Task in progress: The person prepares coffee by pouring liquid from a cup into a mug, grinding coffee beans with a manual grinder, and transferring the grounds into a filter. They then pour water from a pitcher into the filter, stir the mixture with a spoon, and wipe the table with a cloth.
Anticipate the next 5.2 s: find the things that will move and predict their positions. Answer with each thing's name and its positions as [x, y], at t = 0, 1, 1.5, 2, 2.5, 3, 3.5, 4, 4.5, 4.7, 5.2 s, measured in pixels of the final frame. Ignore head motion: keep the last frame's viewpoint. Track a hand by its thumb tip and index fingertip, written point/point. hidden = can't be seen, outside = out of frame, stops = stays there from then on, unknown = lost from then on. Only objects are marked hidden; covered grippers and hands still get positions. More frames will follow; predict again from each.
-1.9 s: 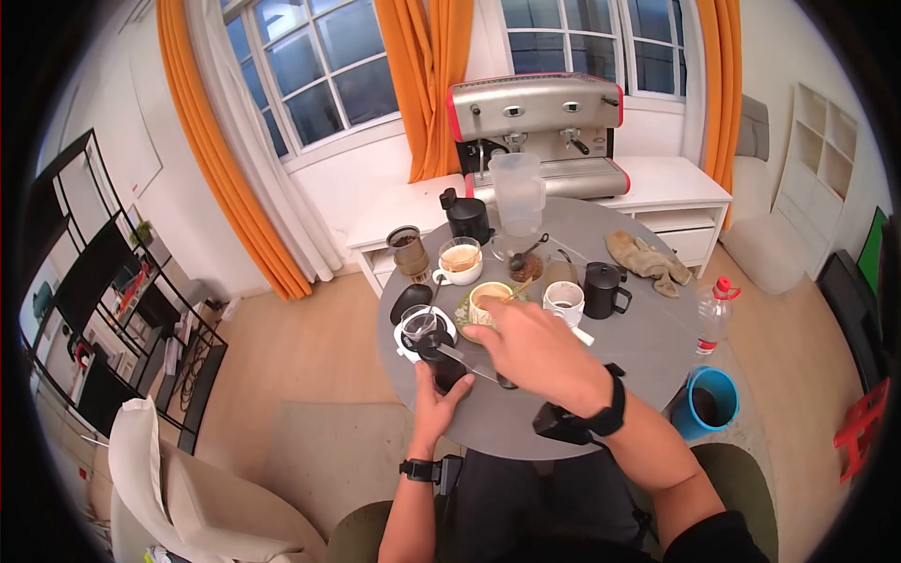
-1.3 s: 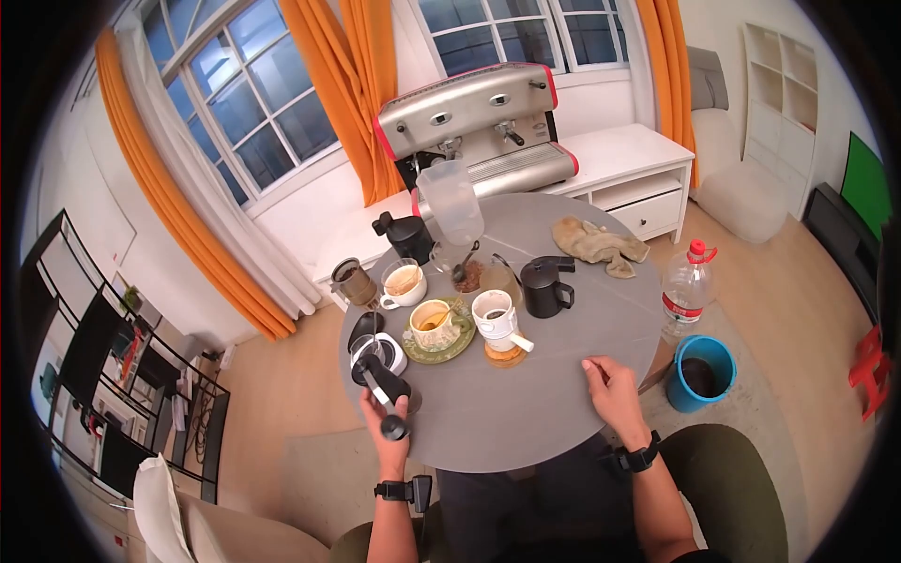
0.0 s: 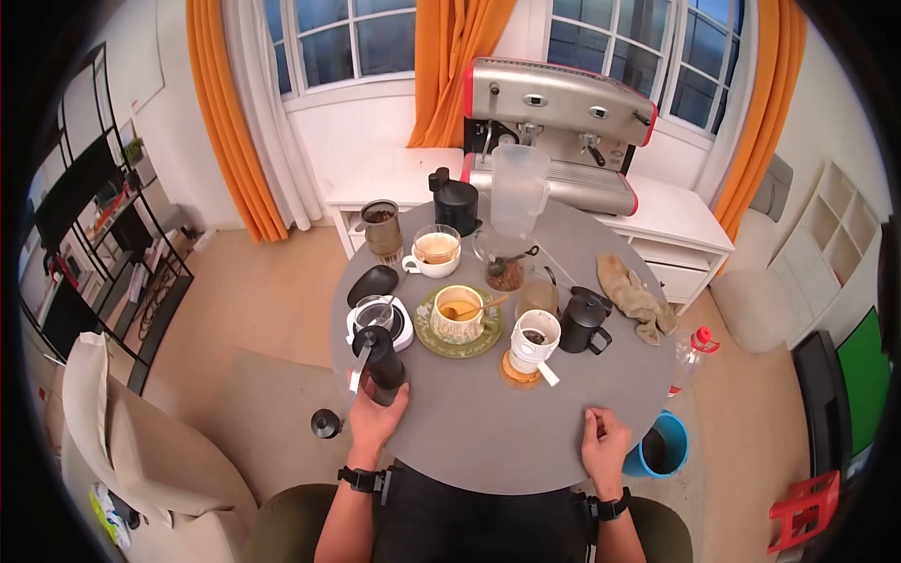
left hand: [408, 389]/[369, 359] [464, 420]/[447, 437] [461, 422]/[443, 438] [460, 422]/[442, 439] [457, 419]/[452, 434] stops
right hand: [591, 414]/[589, 413] [594, 408]/[594, 406] [568, 354]/[592, 306] [531, 350]/[555, 286] [547, 350]/[566, 275] [537, 348]/[565, 275] stops

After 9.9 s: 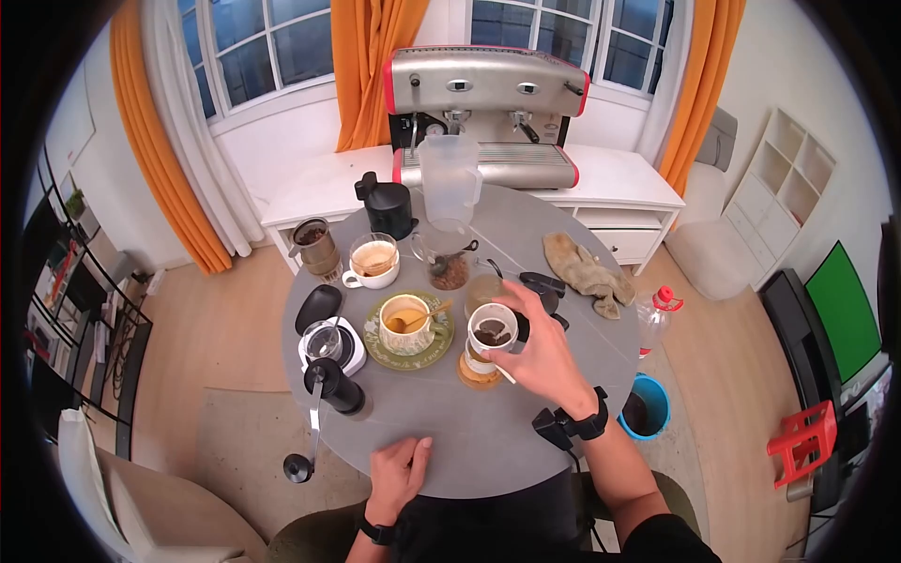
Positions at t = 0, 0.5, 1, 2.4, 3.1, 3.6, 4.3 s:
white coffee filter dripper: [493, 328] [492, 329] [495, 321] [497, 316] [490, 270] [490, 277] [490, 277]
right hand: [489, 356]/[506, 283] [490, 356]/[508, 282] [498, 350]/[512, 274] [489, 343]/[514, 275] [479, 283]/[505, 232] [499, 288]/[513, 256] [505, 363]/[492, 380]

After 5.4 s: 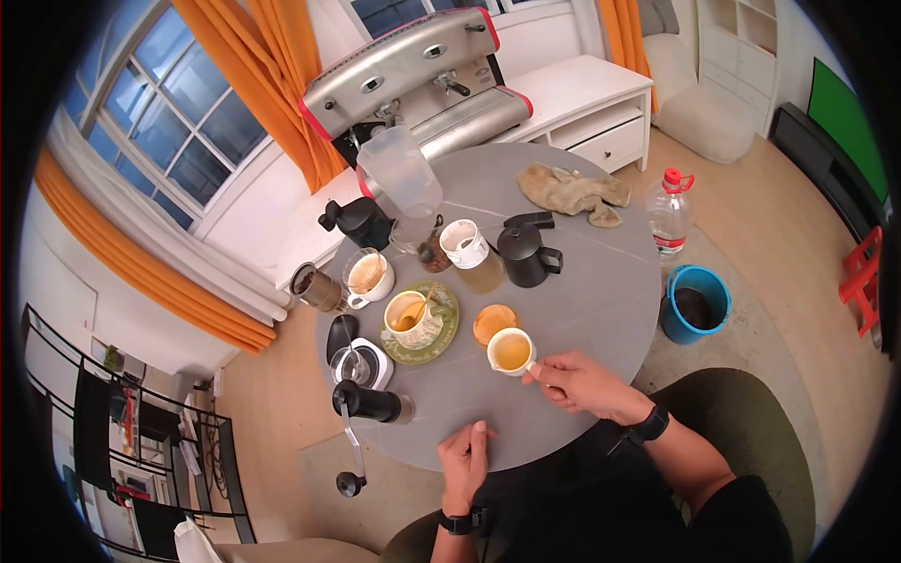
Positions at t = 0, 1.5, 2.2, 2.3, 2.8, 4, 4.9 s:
small white cup with straight handle: [511, 352] [510, 339] [497, 336] [497, 335] [496, 339] [500, 335] [506, 337]

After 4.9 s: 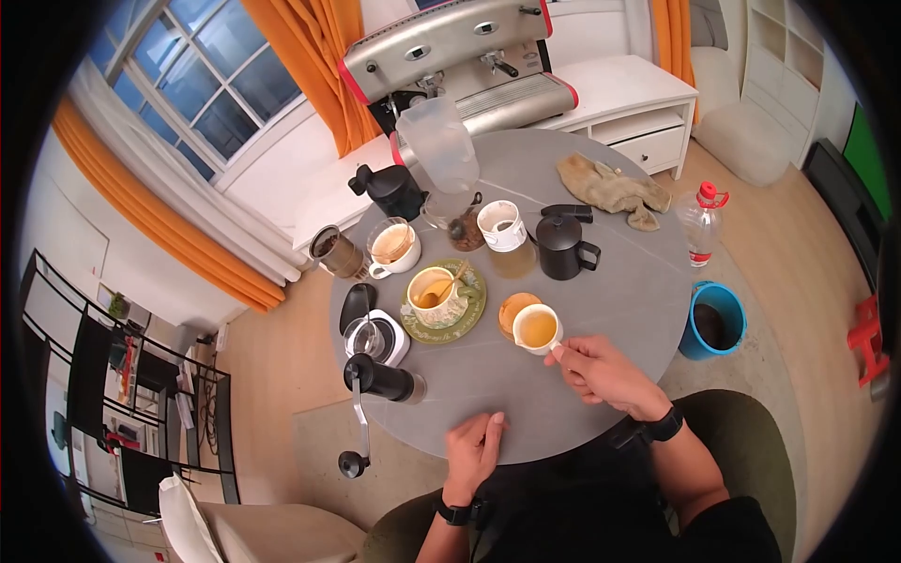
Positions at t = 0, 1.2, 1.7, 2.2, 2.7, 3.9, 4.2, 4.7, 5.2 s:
small white cup with straight handle: [536, 329] [439, 229] [428, 223] [402, 199] [405, 244] [514, 304] stops
left hand: [501, 414]/[501, 428] [495, 330]/[447, 275] [489, 329]/[450, 272] [470, 316]/[430, 254] [475, 333]/[449, 278] [476, 412]/[481, 401] [475, 407]/[481, 400] [493, 405]/[485, 421] [499, 407]/[485, 430]
right hand: [555, 349]/[546, 366] [447, 247]/[462, 248] [438, 246]/[455, 241] [414, 229]/[431, 222] [426, 270]/[437, 257] [534, 305]/[534, 332] [594, 308]/[598, 323] [610, 333]/[623, 347] [611, 335]/[627, 350]

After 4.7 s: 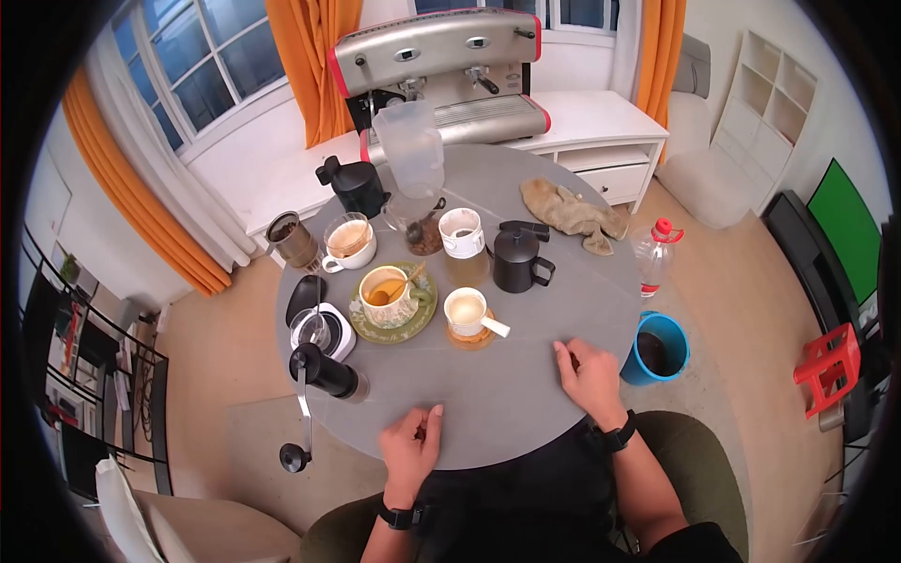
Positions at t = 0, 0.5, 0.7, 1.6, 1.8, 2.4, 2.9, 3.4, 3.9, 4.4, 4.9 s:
white coffee filter dripper: [462, 231] [462, 231] [462, 231] [462, 231] [462, 231] [462, 231] [461, 231] [465, 214] [469, 273] [474, 291] [476, 291]
small white cup with straight handle: [466, 311] [466, 311] [466, 311] [466, 311] [463, 314] [464, 315] [454, 328] stops
right hand: [559, 346]/[571, 361] [560, 349]/[574, 365] [561, 349]/[574, 363] [518, 338]/[534, 337] [485, 339]/[502, 327] [488, 333]/[504, 330] [446, 244]/[471, 187] [446, 231]/[468, 180] [449, 303]/[458, 229] [464, 321]/[476, 256] [557, 347]/[553, 353]

